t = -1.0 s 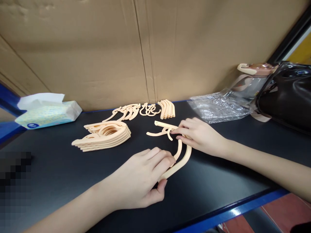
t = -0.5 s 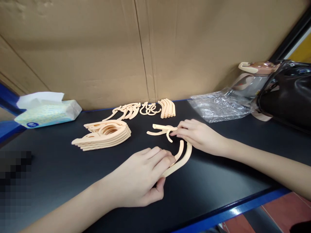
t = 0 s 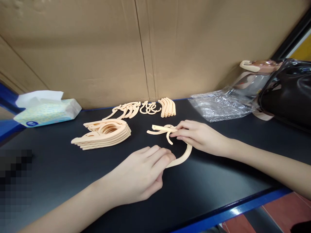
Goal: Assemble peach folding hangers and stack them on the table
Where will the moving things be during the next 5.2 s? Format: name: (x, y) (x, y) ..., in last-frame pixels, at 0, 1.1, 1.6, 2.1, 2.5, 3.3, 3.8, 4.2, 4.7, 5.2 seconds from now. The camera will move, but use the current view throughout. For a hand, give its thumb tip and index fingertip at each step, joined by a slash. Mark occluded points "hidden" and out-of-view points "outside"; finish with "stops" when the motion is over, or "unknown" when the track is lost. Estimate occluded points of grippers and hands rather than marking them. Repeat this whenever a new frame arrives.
peach folding hanger body: (185, 150) (157, 163) (152, 154) (151, 154) (151, 156) (151, 156) (153, 153) (153, 151) (153, 149) (154, 149)
peach notched hanger arm piece: (161, 131) (161, 131) (162, 130) (169, 134) (171, 134) (179, 136) (179, 135) (180, 138) (179, 136) (183, 138)
left hand: (161, 170)/(174, 162) (152, 153)/(148, 149) (146, 146)/(151, 152) (145, 144)/(149, 151) (145, 143)/(148, 150) (156, 152)/(159, 150) (162, 162)/(159, 161) (161, 159)/(158, 160) (161, 156)/(159, 158) (160, 156)/(161, 160)
right hand: (180, 138)/(171, 138) (176, 172)/(163, 158) (179, 138)/(171, 134) (179, 150)/(173, 147) (184, 141)/(174, 146) (181, 141)/(180, 140) (181, 140)/(179, 140) (183, 141)/(181, 143) (183, 137)/(177, 138) (184, 141)/(176, 137)

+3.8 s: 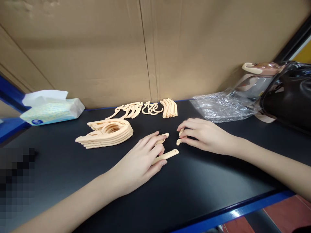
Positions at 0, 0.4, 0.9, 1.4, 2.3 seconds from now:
peach notched hanger arm piece: (181, 136) (183, 139) (182, 136) (186, 139) (185, 142)
left hand: (165, 161)/(162, 161) (164, 158)/(160, 159) (164, 156)/(161, 157) (163, 155)/(164, 159) (165, 156)/(168, 158)
right hand: (184, 141)/(182, 141) (186, 142)/(183, 144) (186, 138)/(179, 139) (186, 141)/(179, 137) (179, 147)/(190, 151)

